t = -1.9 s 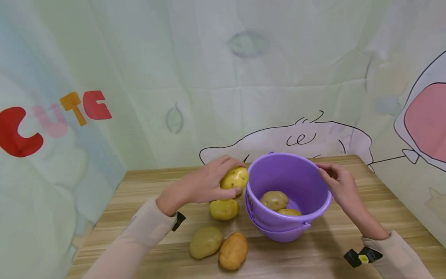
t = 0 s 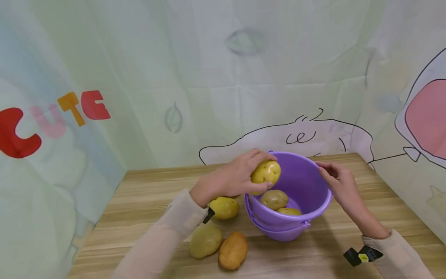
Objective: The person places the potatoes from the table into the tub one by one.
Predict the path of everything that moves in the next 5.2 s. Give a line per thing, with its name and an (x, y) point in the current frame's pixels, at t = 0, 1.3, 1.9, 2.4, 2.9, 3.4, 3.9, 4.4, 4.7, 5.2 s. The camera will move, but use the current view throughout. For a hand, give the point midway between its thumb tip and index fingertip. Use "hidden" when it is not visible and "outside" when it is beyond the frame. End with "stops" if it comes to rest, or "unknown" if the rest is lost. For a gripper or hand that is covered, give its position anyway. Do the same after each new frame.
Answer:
yellow spotted potato: (266, 174) (273, 182) (266, 203) stops
left hand: (264, 172) (271, 182) (269, 179) (263, 176) (252, 176) (241, 177) (230, 182) (219, 189) (215, 193) (211, 201)

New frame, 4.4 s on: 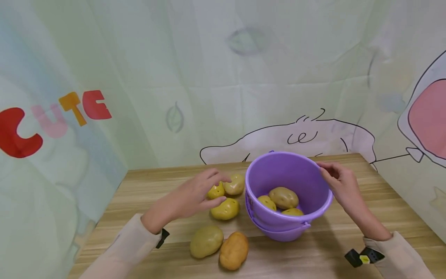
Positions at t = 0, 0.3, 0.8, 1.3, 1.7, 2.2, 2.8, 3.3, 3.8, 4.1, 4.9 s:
large greenish-tan potato: (207, 241) (207, 241) (207, 241) (207, 241) (207, 241) (207, 241) (208, 241) (209, 241) (208, 238) (207, 235) (208, 220)
left hand: (220, 189) (215, 193) (212, 201) (212, 216) (212, 226) (211, 234) (209, 237) (210, 235) (209, 233) (208, 229) (208, 214)

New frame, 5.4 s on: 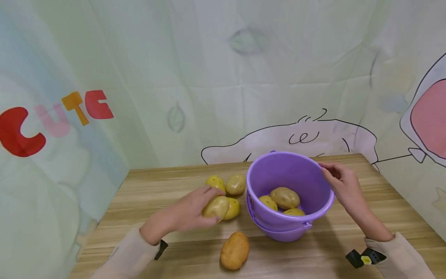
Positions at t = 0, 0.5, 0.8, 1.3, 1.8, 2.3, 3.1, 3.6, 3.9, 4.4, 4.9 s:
large greenish-tan potato: (215, 209) (221, 200) (229, 192) (239, 185) (251, 181) (264, 179) (279, 183) (281, 186) (281, 190) (282, 208) (282, 208)
left hand: (214, 205) (220, 196) (227, 189) (238, 181) (250, 178) (263, 177) (277, 180) (279, 185) (279, 189) (280, 192) (276, 193)

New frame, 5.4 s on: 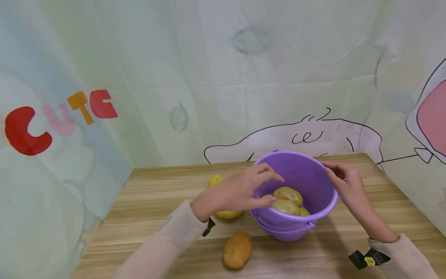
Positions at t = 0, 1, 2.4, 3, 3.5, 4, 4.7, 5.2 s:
orange-brown potato: (238, 250) (238, 250) (238, 250) (238, 250) (238, 250) (238, 251) (236, 237) (233, 222)
left hand: (269, 190) (243, 193) (237, 230) (239, 240) (241, 245) (241, 247) (237, 235) (235, 221)

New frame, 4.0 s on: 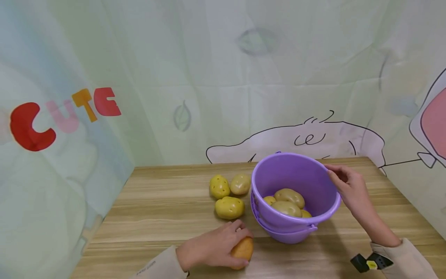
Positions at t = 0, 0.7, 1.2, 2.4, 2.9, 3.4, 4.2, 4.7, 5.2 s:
orange-brown potato: (240, 251) (237, 237) (235, 222) (240, 189) (255, 178) (264, 176) (273, 177) (271, 189) (271, 189)
left hand: (242, 248) (238, 236) (236, 221) (242, 187) (256, 178) (264, 176) (273, 178) stops

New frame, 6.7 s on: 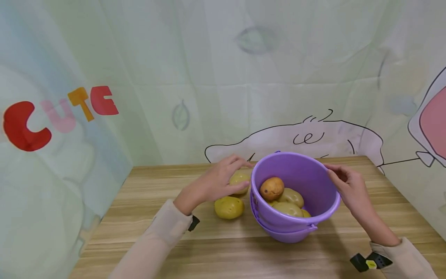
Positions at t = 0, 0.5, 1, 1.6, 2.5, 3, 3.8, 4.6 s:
left hand: (242, 174) (236, 182) (234, 192) (234, 199) (232, 205) stops

